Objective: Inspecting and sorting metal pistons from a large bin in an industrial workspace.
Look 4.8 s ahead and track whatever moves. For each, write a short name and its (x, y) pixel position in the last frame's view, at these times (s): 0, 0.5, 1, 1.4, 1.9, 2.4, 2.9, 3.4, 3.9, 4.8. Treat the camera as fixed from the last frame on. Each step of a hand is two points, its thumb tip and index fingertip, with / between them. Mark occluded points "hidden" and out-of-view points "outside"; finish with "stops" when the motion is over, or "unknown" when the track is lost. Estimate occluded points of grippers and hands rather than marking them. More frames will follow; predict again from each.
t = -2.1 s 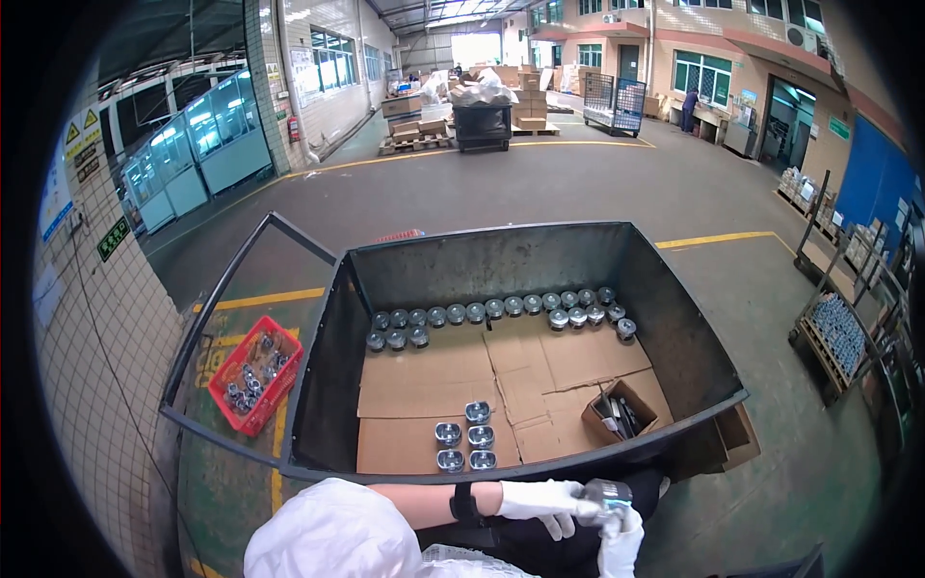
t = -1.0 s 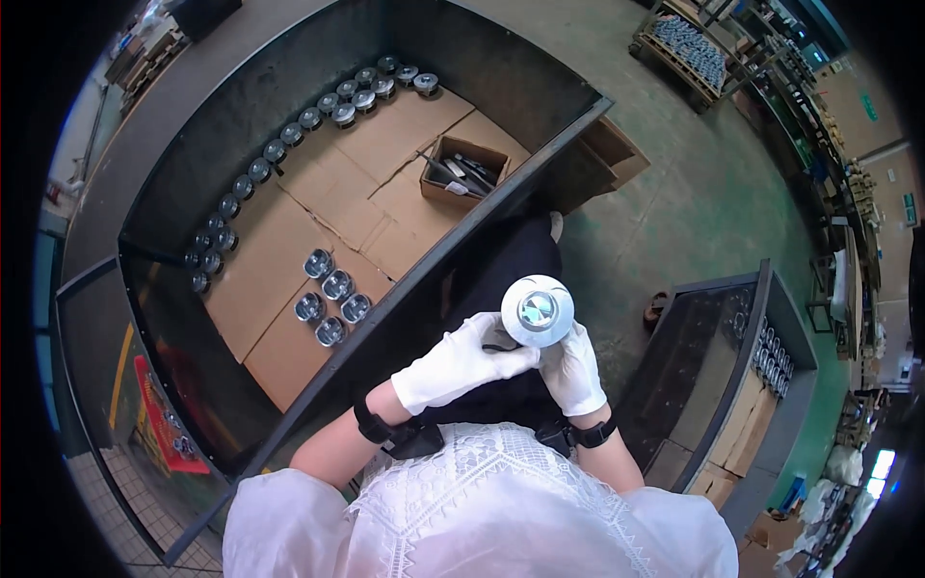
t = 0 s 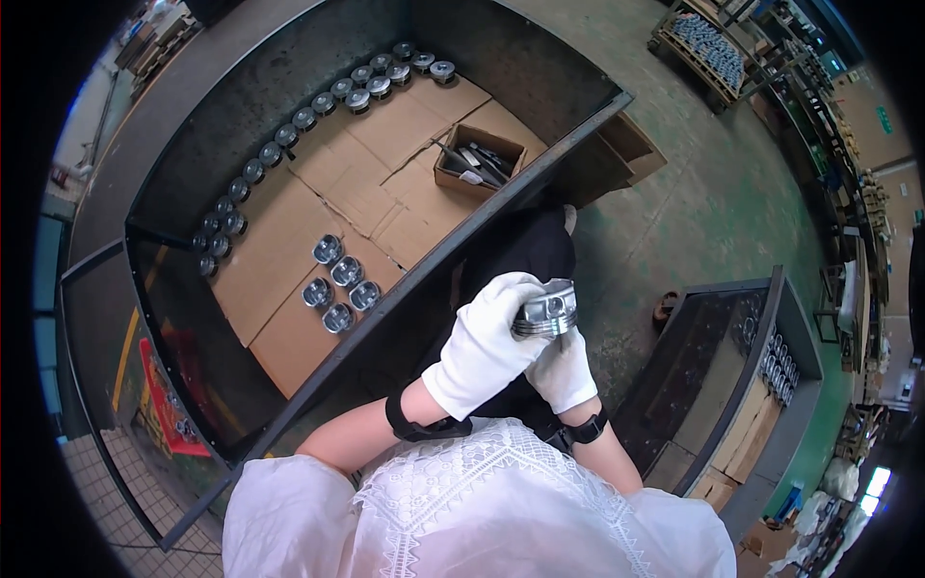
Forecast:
silver metal piston: (545, 309) (542, 296) (537, 299) (545, 305) (536, 304) (530, 301) (540, 297) (538, 290) (550, 294) (564, 324)
left hand: (541, 332)/(536, 294) (520, 293)/(518, 286) (537, 320)/(522, 284) (544, 329)/(539, 292) (519, 318)/(518, 284) (531, 323)/(519, 281) (542, 323)/(529, 284) (521, 317)/(516, 278) (503, 307)/(505, 279) (561, 338)/(549, 298)
right hand: (552, 320)/(535, 301) (581, 306)/(545, 307) (576, 300)/(533, 297) (581, 302)/(543, 289) (563, 311)/(565, 287) (532, 312)/(550, 280) (590, 293)/(552, 281) (532, 310)/(565, 272) (519, 312)/(572, 288) (579, 306)/(559, 293)

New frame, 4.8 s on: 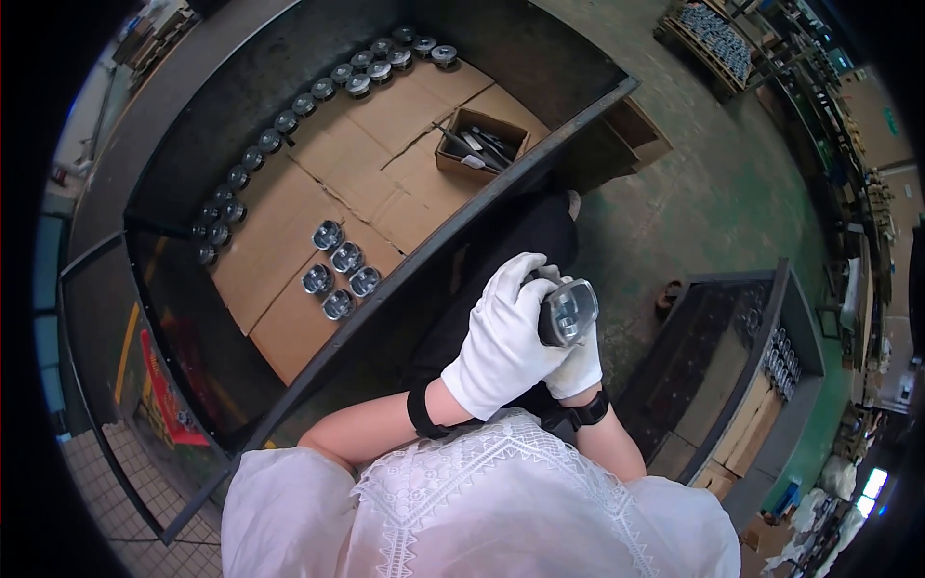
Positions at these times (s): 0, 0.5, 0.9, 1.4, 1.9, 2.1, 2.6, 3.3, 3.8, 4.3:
silver metal piston: (568, 312) (402, 295) (223, 242) (296, 257) stops
silver metal piston: (233, 212) (233, 212) (233, 212) (233, 212) (233, 212) (226, 203) (244, 190) (629, 542) (543, 335) (564, 314)
left hand: (564, 326)/(552, 285) (435, 309)/(414, 272) (249, 254)/(232, 241) (312, 273)/(301, 260) (273, 238)/(259, 222) (237, 222)/(236, 229) (265, 208)/(256, 212) (387, 307)/(384, 294) (430, 280)/(428, 268) (457, 304)/(459, 281)
right hand: (582, 294)/(562, 280) (490, 243)/(439, 240) (438, 191)/(428, 174) (428, 206)/(419, 191) (423, 210)/(415, 197) (419, 213)/(414, 202) (421, 213)/(420, 210) (423, 325)/(394, 269) (494, 306)/(482, 275) (494, 292)/(496, 271)

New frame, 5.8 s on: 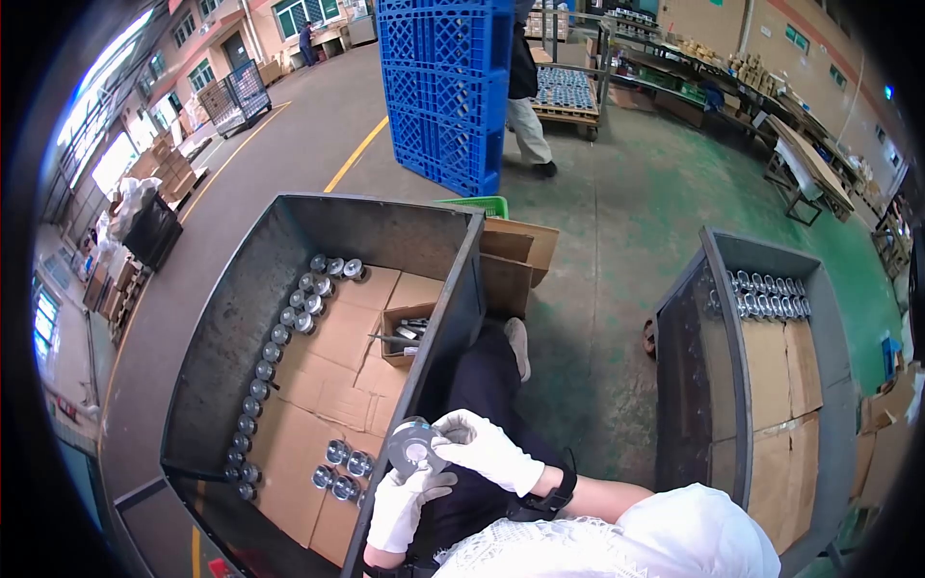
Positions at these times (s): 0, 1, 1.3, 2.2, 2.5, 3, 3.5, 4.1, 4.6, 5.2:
silver metal piston: (416, 449) (467, 418) (474, 416) (489, 418) (495, 416) (491, 419) stops
left hand: (423, 468)/(430, 454) (488, 463)/(467, 440) (491, 459)/(471, 439) (487, 442)/(461, 417) (491, 440)/(468, 416) (492, 442)/(467, 419) (488, 441)/(459, 422) (479, 448)/(453, 429) (475, 452)/(457, 431) (493, 443)/(465, 419)
right hand: (434, 448)/(432, 431) (482, 418)/(485, 404) (488, 414)/(494, 400) (515, 408)/(484, 411) (521, 401)/(491, 408) (516, 403)/(484, 411) (506, 415)/(476, 424) (509, 399)/(478, 407) (507, 399)/(477, 401) (512, 405)/(480, 412)

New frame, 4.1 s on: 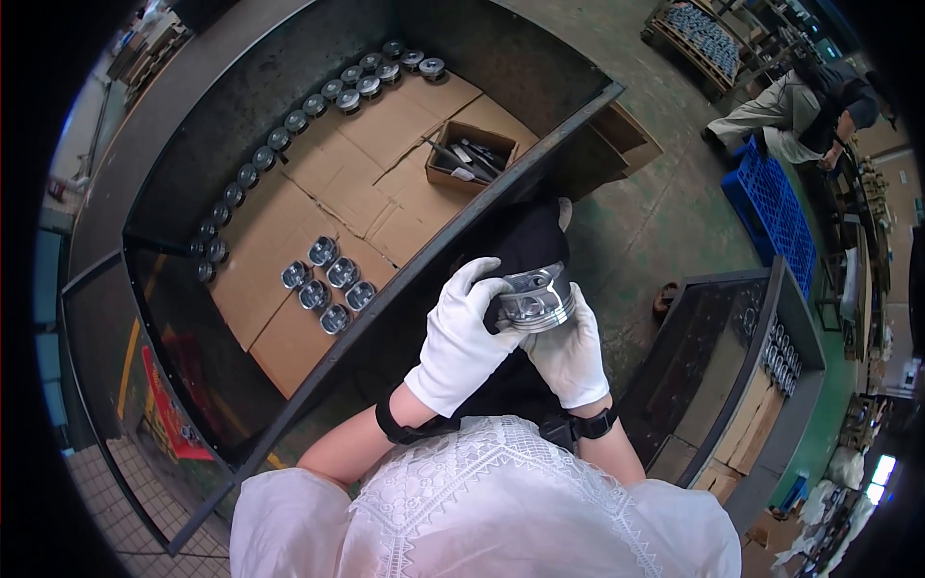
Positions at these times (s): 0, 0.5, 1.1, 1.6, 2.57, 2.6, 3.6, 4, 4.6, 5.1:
silver metal piston: (533, 299) (538, 300) (541, 300) (526, 289) (522, 294) (522, 295) (539, 288) (537, 287) (562, 312) (549, 306)
left hand: (519, 325)/(504, 289) (511, 327)/(514, 296) (541, 329)/(537, 289) (528, 312)/(510, 262) (532, 321)/(515, 281) (533, 323)/(516, 281) (505, 310)/(500, 271) (493, 290)/(492, 272) (561, 338)/(550, 293) (552, 332)/(528, 281)
right hand: (579, 288)/(542, 277) (577, 286)/(548, 271) (570, 294)/(535, 283) (537, 303)/(559, 274) (565, 283)/(522, 277) (561, 284)/(521, 280) (507, 311)/(564, 282) (517, 304)/(565, 282) (575, 303)/(546, 292) (576, 292)/(537, 278)

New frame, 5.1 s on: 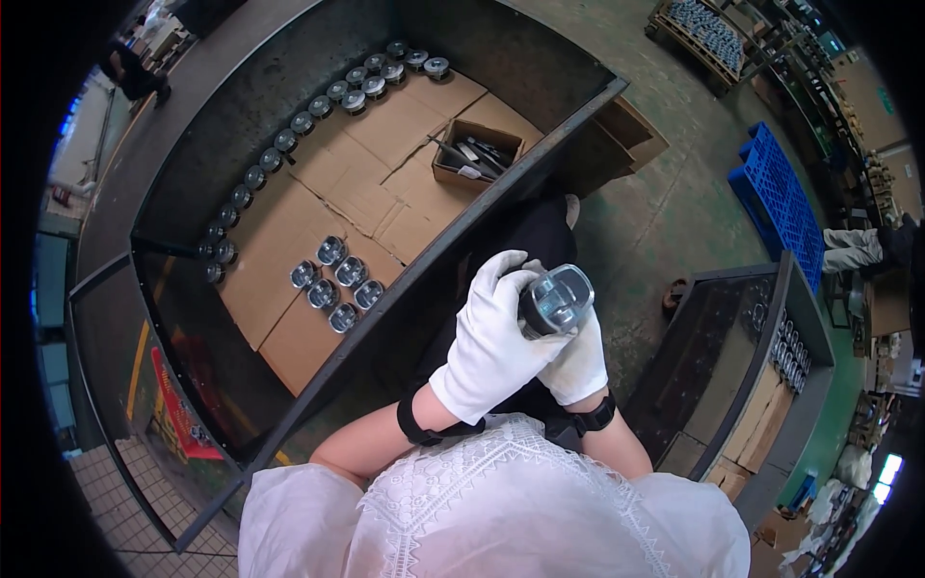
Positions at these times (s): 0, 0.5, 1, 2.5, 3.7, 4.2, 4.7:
silver metal piston: (556, 302) (546, 316) (452, 298) (310, 225) stops
silver metal piston: (225, 251) (225, 251) (225, 251) (238, 261) (355, 240) (487, 342) (478, 305)
left hand: (559, 327)/(534, 277) (545, 337)/(534, 289) (430, 317)/(404, 280) (248, 280)/(233, 273) (337, 267)/(340, 246) (490, 309)/(482, 285) (471, 354)/(464, 325)
right hand: (583, 287)/(543, 274) (583, 283)/(541, 263) (467, 288)/(437, 255) (439, 232)/(421, 223) (421, 263)/(423, 219) (504, 323)/(490, 287) (499, 313)/(505, 283)

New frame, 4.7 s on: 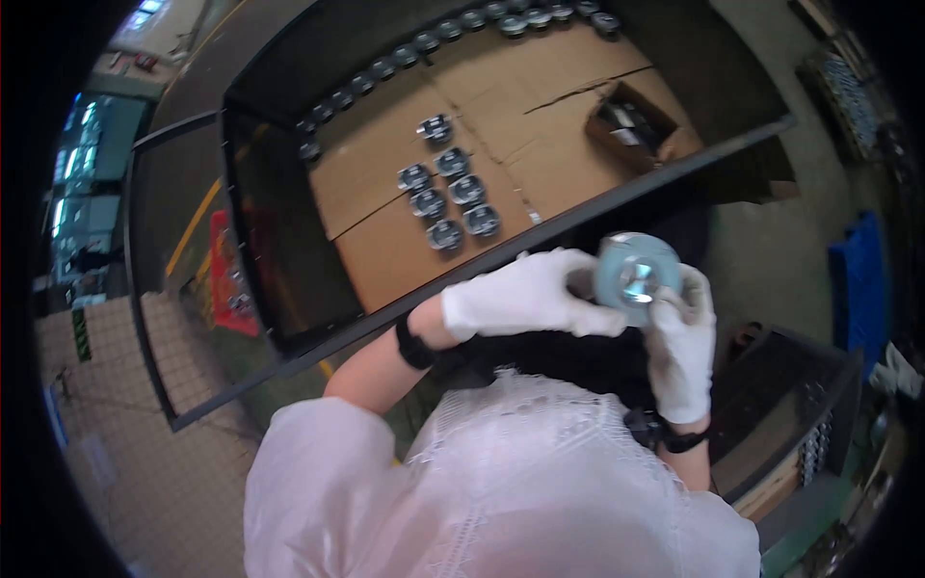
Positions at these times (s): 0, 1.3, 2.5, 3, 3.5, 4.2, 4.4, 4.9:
silver metal piston: (637, 277) (689, 276) (711, 287) (696, 282) (689, 277) (694, 276) (691, 277) (682, 286)
left hand: (621, 327)/(609, 291) (659, 291)/(637, 291) (663, 305)/(675, 258) (671, 304)/(677, 250) (658, 296)/(664, 250) (660, 301)/(666, 253) (663, 301)/(668, 253) (668, 326)/(673, 262)
right hand: (655, 295)/(666, 266) (685, 295)/(693, 281) (733, 294)/(695, 266) (702, 292)/(697, 270) (683, 297)/(681, 264) (706, 280)/(668, 262) (705, 280)/(662, 259) (664, 293)/(642, 285)

